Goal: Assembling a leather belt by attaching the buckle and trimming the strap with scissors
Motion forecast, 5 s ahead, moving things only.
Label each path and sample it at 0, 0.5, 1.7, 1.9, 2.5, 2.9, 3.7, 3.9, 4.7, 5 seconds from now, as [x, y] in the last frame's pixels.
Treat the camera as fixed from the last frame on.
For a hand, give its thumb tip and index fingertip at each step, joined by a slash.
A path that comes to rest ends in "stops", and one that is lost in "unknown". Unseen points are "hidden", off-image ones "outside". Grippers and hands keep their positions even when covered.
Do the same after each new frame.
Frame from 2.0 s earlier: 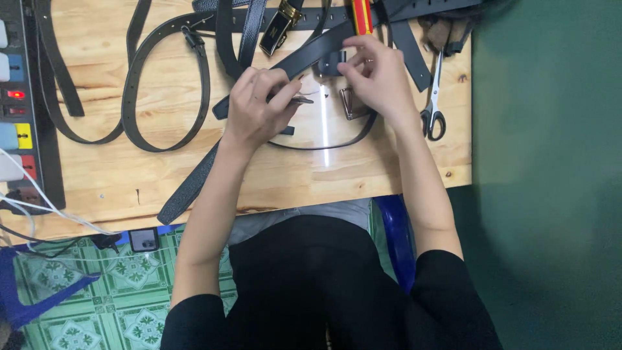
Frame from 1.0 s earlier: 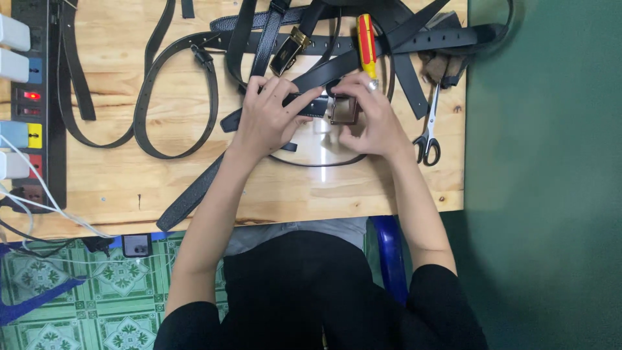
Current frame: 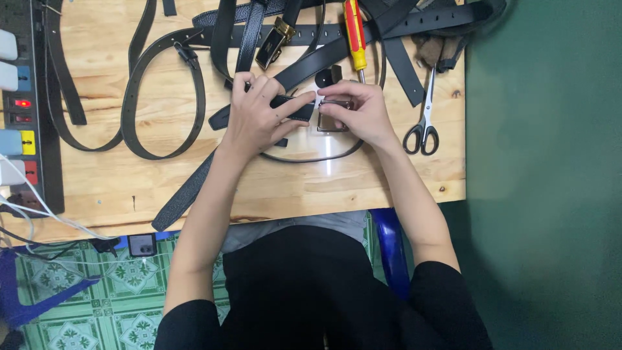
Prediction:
black leather belt strap: [299, 111] [299, 111] [300, 115] [298, 116] [299, 119] [288, 119] [282, 129] [286, 127] [294, 126] [297, 118]
silver pin buckle: [333, 116] [325, 117] [326, 116] [324, 116] [326, 117] [320, 113] [333, 100] [328, 107] [326, 114] [326, 112]
left hand: [312, 121]/[312, 94] [313, 120]/[312, 94] [313, 126]/[315, 96] [312, 130]/[315, 96] [316, 130]/[314, 100] [305, 113]/[301, 84] [282, 111]/[280, 110] [293, 124]/[291, 101] [308, 120]/[299, 104] [311, 124]/[299, 107]
right hand: [318, 109]/[318, 91] [317, 112]/[319, 94] [314, 109]/[321, 96] [312, 112]/[319, 99] [317, 112]/[318, 99] [319, 113]/[321, 103] [333, 95]/[338, 86] [327, 106]/[330, 90] [323, 113]/[324, 95] [325, 114]/[327, 100]

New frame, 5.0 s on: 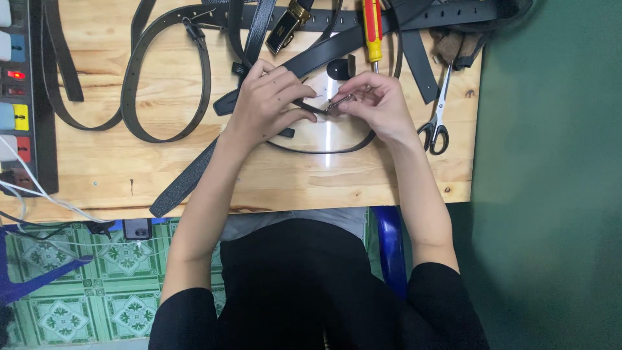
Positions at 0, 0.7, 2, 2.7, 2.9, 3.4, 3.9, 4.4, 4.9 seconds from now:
black leather belt strap: [309, 107] [315, 104] [321, 94] [314, 89] [313, 85] [310, 82] [315, 87] [312, 102] [326, 129]
silver pin buckle: [339, 103] [339, 104] [332, 122] [332, 96] [330, 92] [329, 90] [335, 84] [346, 99] [337, 100]
left hand: [324, 114]/[312, 95] [314, 103]/[319, 97] [317, 94]/[322, 87] [319, 98]/[311, 106] [321, 93]/[316, 101] [322, 91]/[317, 94] [323, 99]/[320, 101] [309, 103]/[298, 104] [330, 127]/[325, 124]
right hand: [337, 105]/[341, 90] [336, 103]/[348, 89] [325, 121]/[341, 68] [327, 94]/[346, 92] [328, 88]/[337, 90] [327, 90]/[334, 87] [361, 76]/[364, 79] [347, 79]/[357, 80] [325, 115]/[326, 111]

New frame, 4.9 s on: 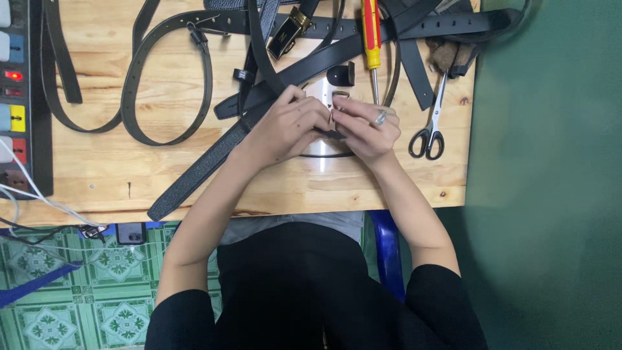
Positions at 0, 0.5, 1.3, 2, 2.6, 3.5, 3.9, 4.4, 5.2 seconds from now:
black leather belt strap: [328, 133] [326, 125] [325, 117] [324, 104] [314, 106] [322, 120] [321, 110] [324, 107] [319, 100]
silver pin buckle: [339, 105] [355, 107] [333, 97] [337, 114] [335, 103] [335, 114] [335, 109] [334, 109] [331, 105]
left hand: [332, 132]/[327, 128] [331, 127]/[332, 119] [325, 113]/[320, 113] [315, 99]/[322, 108] [308, 101]/[307, 104] [319, 115]/[317, 118] [318, 109]/[320, 114] [319, 110]/[320, 106] [323, 104]/[323, 106]
right hand: [328, 120]/[328, 116] [334, 118]/[335, 126] [343, 106]/[335, 96] [334, 123]/[352, 86] [327, 109]/[333, 103] [335, 101]/[328, 113] [334, 105]/[337, 97] [351, 98]/[338, 94] [350, 98]/[325, 89]

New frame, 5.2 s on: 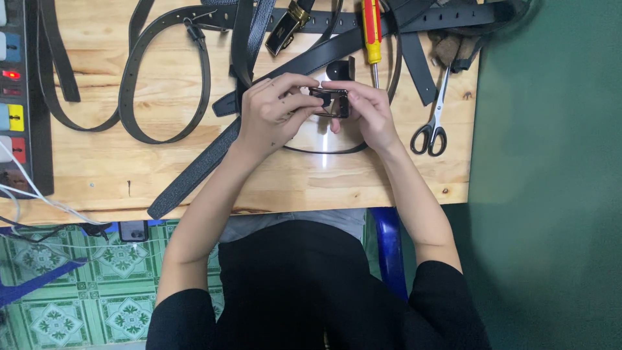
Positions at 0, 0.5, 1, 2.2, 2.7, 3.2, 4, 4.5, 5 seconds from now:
black leather belt strap: [319, 97] [292, 104] [294, 101] [303, 101] [306, 102] [309, 98] [317, 110] [308, 101] [317, 119]
silver pin buckle: [331, 102] [319, 97] [322, 93] [323, 96] [325, 95] [327, 93] [339, 84] [353, 86] [359, 99]
left hand: [323, 101]/[323, 104] [315, 99]/[310, 85] [312, 96]/[311, 87] [309, 99]/[323, 76] [310, 105]/[317, 73] [314, 98]/[306, 56] [315, 106]/[314, 104] [320, 100]/[307, 85] [335, 131]/[321, 98]
right hand: [351, 95]/[325, 86] [338, 102]/[323, 91] [331, 100]/[329, 97] [336, 92]/[341, 100] [337, 94]/[338, 96] [337, 93]/[344, 90] [348, 82]/[356, 91] [367, 69]/[362, 72] [378, 79]/[384, 63]

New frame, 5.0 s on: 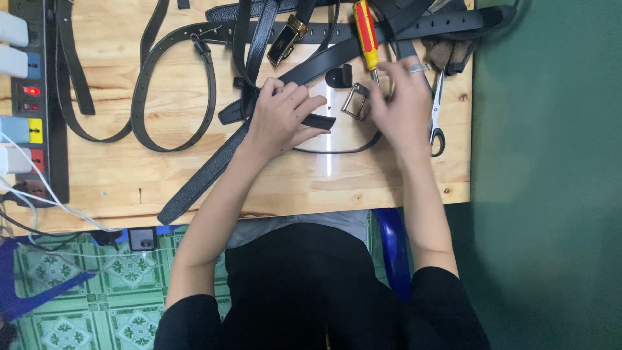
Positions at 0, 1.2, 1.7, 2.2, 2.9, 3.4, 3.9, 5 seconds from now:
black leather belt strap: [318, 122] [292, 82] [283, 80] [273, 81] [268, 83] [273, 82] [270, 82] [277, 83]
black-handled scissors: [435, 119] [355, 70] [313, 101] [297, 102] [299, 108] [302, 106] [300, 106] [305, 107]
left hand: [335, 133]/[321, 101] [301, 92]/[292, 65] [291, 92]/[277, 62] [283, 89]/[265, 65] [278, 87]/[263, 63] [281, 88]/[266, 65] [279, 88]/[264, 63] [284, 90]/[271, 66]
right hand: [374, 82]/[379, 66] [339, 92]/[342, 96] [308, 129]/[320, 132] [296, 137]/[297, 143] [305, 155]/[308, 147] [305, 150]/[307, 142] stops

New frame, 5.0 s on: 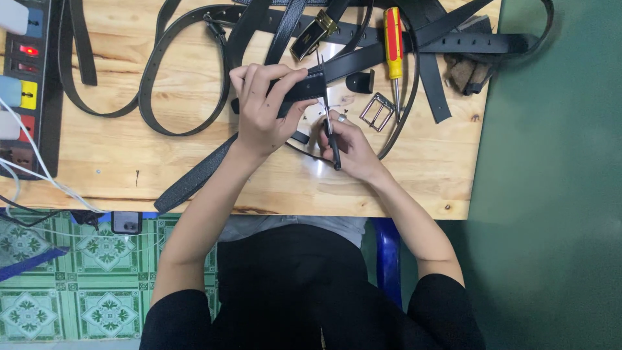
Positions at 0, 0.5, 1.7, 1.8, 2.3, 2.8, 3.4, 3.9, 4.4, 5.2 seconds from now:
black leather belt strap: [309, 87] [308, 87] [312, 92] [312, 91] [308, 91] [315, 97] [318, 102] [317, 100] [314, 97] [305, 88]
left hand: [315, 94]/[306, 68] [313, 95]/[301, 72] [315, 101]/[308, 77] [316, 102]/[307, 76] [313, 102]/[305, 75] [319, 108]/[310, 82] [325, 112]/[315, 88] [325, 112]/[315, 85] [323, 105]/[312, 81] [316, 97]/[302, 71]
right hand: [319, 156]/[321, 145] [320, 153]/[326, 150] [327, 151]/[331, 149] [326, 152]/[327, 150] [322, 151]/[330, 151] [326, 145]/[330, 147] [329, 145]/[331, 149] [324, 136]/[334, 150] [325, 166]/[310, 127] [329, 168]/[316, 158]

